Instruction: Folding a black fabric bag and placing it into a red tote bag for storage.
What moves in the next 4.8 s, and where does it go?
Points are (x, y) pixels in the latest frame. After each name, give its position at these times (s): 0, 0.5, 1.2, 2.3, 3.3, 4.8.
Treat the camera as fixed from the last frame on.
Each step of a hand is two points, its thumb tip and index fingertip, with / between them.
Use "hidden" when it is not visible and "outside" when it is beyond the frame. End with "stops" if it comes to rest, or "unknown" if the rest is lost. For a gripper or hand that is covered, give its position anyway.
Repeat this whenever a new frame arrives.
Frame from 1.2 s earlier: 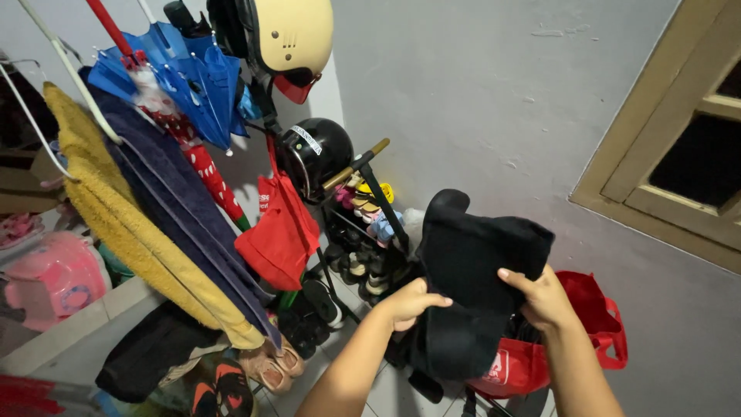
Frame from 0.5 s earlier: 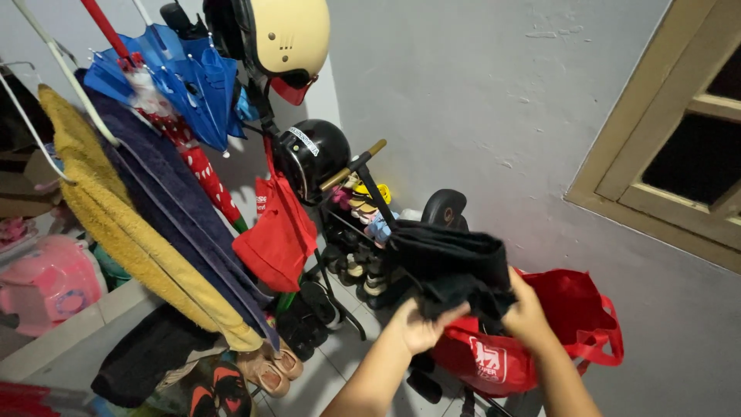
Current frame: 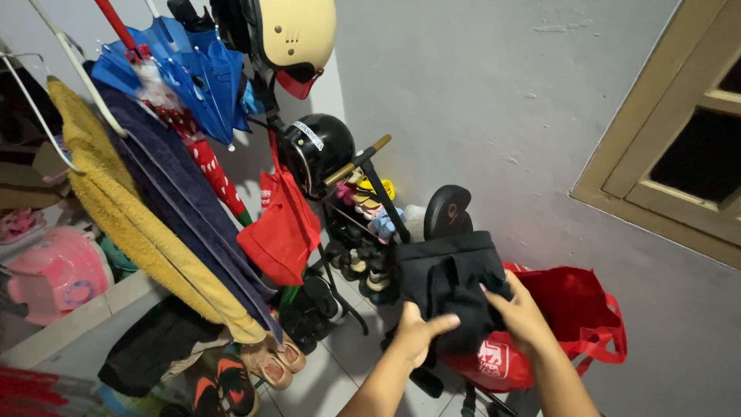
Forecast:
black fabric bag: (452, 287) (438, 287) (449, 306) (485, 304) (516, 347) (494, 333)
left hand: (454, 320)/(433, 291) (427, 292)/(427, 282) (440, 322)/(442, 317) (478, 325)/(450, 286) (439, 334)/(430, 320) (386, 317)/(378, 302)
right hand: (483, 290)/(482, 273) (448, 324)/(462, 274) (465, 295)/(496, 255) (493, 296)/(492, 284) (523, 341)/(536, 328) (502, 297)/(499, 298)

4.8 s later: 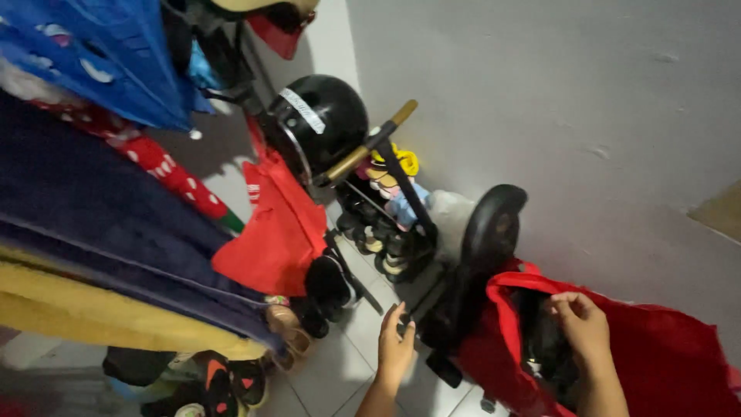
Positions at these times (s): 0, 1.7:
translucent white plastic bag: (452, 220) (429, 196)
right hand: (557, 298)/(552, 299) (464, 156)/(484, 141)

